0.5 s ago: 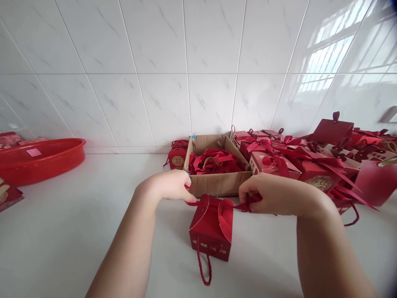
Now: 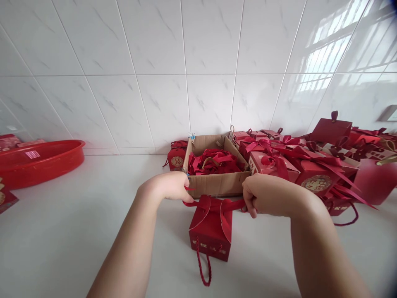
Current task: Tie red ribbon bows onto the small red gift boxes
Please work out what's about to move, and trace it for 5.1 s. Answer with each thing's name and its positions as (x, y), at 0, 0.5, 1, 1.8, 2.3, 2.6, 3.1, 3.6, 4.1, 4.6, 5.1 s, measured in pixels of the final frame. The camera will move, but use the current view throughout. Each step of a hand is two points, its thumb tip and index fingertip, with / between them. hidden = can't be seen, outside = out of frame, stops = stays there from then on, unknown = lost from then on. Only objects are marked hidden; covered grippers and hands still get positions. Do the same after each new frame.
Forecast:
small red gift box with cord handle: (211, 228) (212, 229) (212, 229) (213, 231) (216, 231) (222, 227) (224, 226) (234, 233) (226, 235) (235, 237) (235, 237)
red satin ribbon: (233, 204) (239, 195) (240, 184) (220, 166) (194, 155) (198, 156) (207, 166) (212, 162) (212, 162) (218, 163) (216, 161)
left hand: (189, 203)/(180, 189) (211, 179)/(191, 185) (206, 164)/(201, 184) (199, 151)/(207, 145) (198, 135)/(194, 134) (200, 136)/(200, 125) (215, 149)/(216, 141) (212, 142)/(214, 133) (215, 140)/(213, 122) (219, 145)/(220, 119) (211, 137)/(217, 122)
right hand: (263, 208)/(257, 220) (265, 187)/(250, 178) (250, 158)/(236, 161) (243, 168)/(236, 160) (245, 147)/(243, 141) (249, 141)/(252, 146) (263, 134)/(264, 139) (276, 130)/(278, 134) (275, 131)/(277, 135) (273, 131)/(269, 141) (275, 130)/(272, 139)

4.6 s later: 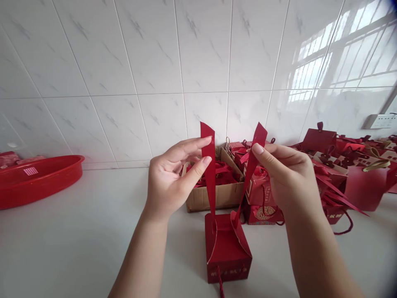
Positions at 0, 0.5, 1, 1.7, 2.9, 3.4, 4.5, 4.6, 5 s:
small red gift box with cord handle: (227, 248) (226, 248) (227, 247) (228, 249) (228, 249) (228, 249) (228, 249) (228, 249) (230, 256)
red satin ribbon: (210, 178) (208, 177) (209, 176) (224, 164) (227, 171) (225, 188) (225, 184) (226, 189) (226, 222)
left hand: (210, 162)/(210, 140) (203, 156)/(207, 144) (207, 158)/(208, 142) (221, 163)/(214, 154) (229, 175)/(231, 167) (218, 183)/(224, 191) (209, 195)/(206, 188) (204, 200)/(200, 185) (159, 249)/(157, 228)
right hand: (255, 149)/(253, 157) (257, 148)/(255, 155) (256, 148)/(255, 156) (242, 155)/(241, 157) (235, 163)/(231, 164) (241, 191)/(228, 197) (252, 190)/(243, 189) (261, 195)/(254, 194) (305, 221)/(299, 221)

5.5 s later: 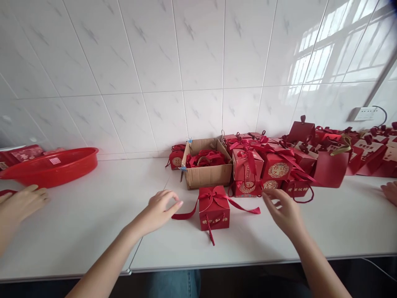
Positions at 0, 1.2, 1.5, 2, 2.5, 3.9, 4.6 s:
small red gift box with cord handle: (214, 209) (215, 204) (215, 204) (214, 207) (214, 206) (214, 205) (222, 209)
red satin ribbon: (214, 196) (213, 196) (214, 196) (215, 198) (214, 197) (214, 196) (229, 194)
left hand: (182, 203)/(180, 206) (209, 202)/(205, 187) (208, 200)/(200, 193) (205, 196)/(202, 197) (207, 198)/(204, 198) (201, 195)/(195, 199) (205, 205)/(198, 206)
right hand: (261, 196)/(261, 194) (220, 201)/(217, 184) (224, 192)/(229, 194) (228, 199)/(237, 209) (227, 208)/(231, 208) (231, 204)/(235, 208) (233, 192)/(227, 189)

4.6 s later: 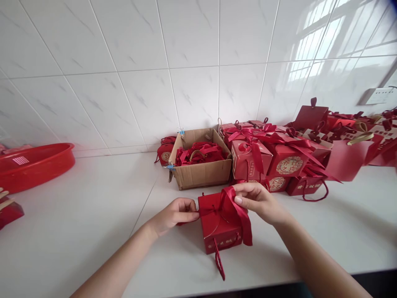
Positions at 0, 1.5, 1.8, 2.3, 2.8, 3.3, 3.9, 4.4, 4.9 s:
small red gift box with cord handle: (220, 222) (224, 225) (225, 225) (231, 225) (228, 228) (229, 226) (226, 227) (229, 228) (229, 224)
red satin ribbon: (228, 200) (225, 205) (224, 204) (229, 200) (227, 202) (222, 199) (221, 201) (220, 204) (218, 203)
left hand: (198, 215)/(189, 215) (209, 205)/(198, 220) (205, 210)/(201, 213) (237, 194)/(234, 194) (234, 185)/(237, 176) (216, 195)/(214, 201) (220, 201)/(216, 200) (224, 212)/(218, 204) (217, 205)/(217, 204)
right hand: (235, 200)/(227, 196) (226, 202)/(225, 209) (225, 200)/(226, 207) (225, 206)/(222, 214) (223, 208)/(224, 219) (223, 204)/(221, 216) (225, 205)/(224, 197) (225, 206)/(219, 201) (227, 205)/(219, 204)

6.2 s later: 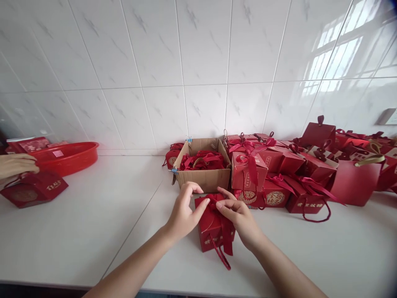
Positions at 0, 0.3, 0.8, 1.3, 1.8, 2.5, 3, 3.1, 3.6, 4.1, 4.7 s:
small red gift box with cord handle: (215, 223) (212, 227) (203, 242) (199, 241) (198, 240) (195, 242) (196, 245) (196, 245) (196, 243) (198, 244) (201, 232)
red satin ribbon: (215, 207) (212, 213) (203, 224) (203, 225) (202, 224) (198, 232) (197, 239) (197, 239) (199, 232) (201, 229) (202, 222)
left hand: (208, 202)/(206, 195) (207, 209)/(208, 210) (197, 220)/(202, 219) (197, 221)/(203, 223) (193, 222)/(199, 224) (195, 219)/(195, 222) (198, 221)/(191, 224) (200, 224)/(191, 226) (201, 216)/(191, 224) (204, 224)/(187, 216) (206, 214)/(191, 215)
right hand: (216, 202)/(211, 210) (216, 201)/(213, 216) (218, 212)/(216, 207) (212, 214)/(206, 207) (213, 222)/(203, 215) (212, 230)/(194, 233) (212, 233)/(194, 240) (212, 233)/(194, 241) (215, 227)/(199, 232) (210, 223)/(218, 223) (212, 209)/(219, 210)

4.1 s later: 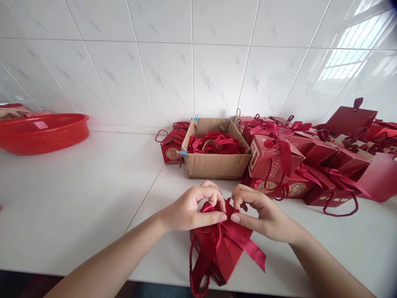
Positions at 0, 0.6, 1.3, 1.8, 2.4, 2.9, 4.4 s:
small red gift box with cord handle: (220, 243) (222, 229) (224, 228) (223, 228) (224, 229) (224, 231) (223, 233)
red satin ribbon: (222, 225) (221, 216) (223, 216) (222, 215) (224, 214) (224, 217) (220, 217)
left hand: (225, 219)/(204, 209) (227, 208)/(209, 208) (227, 207)/(214, 205) (228, 206)/(218, 204) (227, 208)/(213, 203) (230, 210)/(213, 207) (219, 192)/(220, 205)
right hand: (232, 218)/(241, 218) (234, 202)/(241, 202) (239, 193)/(241, 193) (233, 198)/(243, 209) (238, 195)/(253, 207) (239, 193)/(251, 206) (223, 215)/(225, 217)

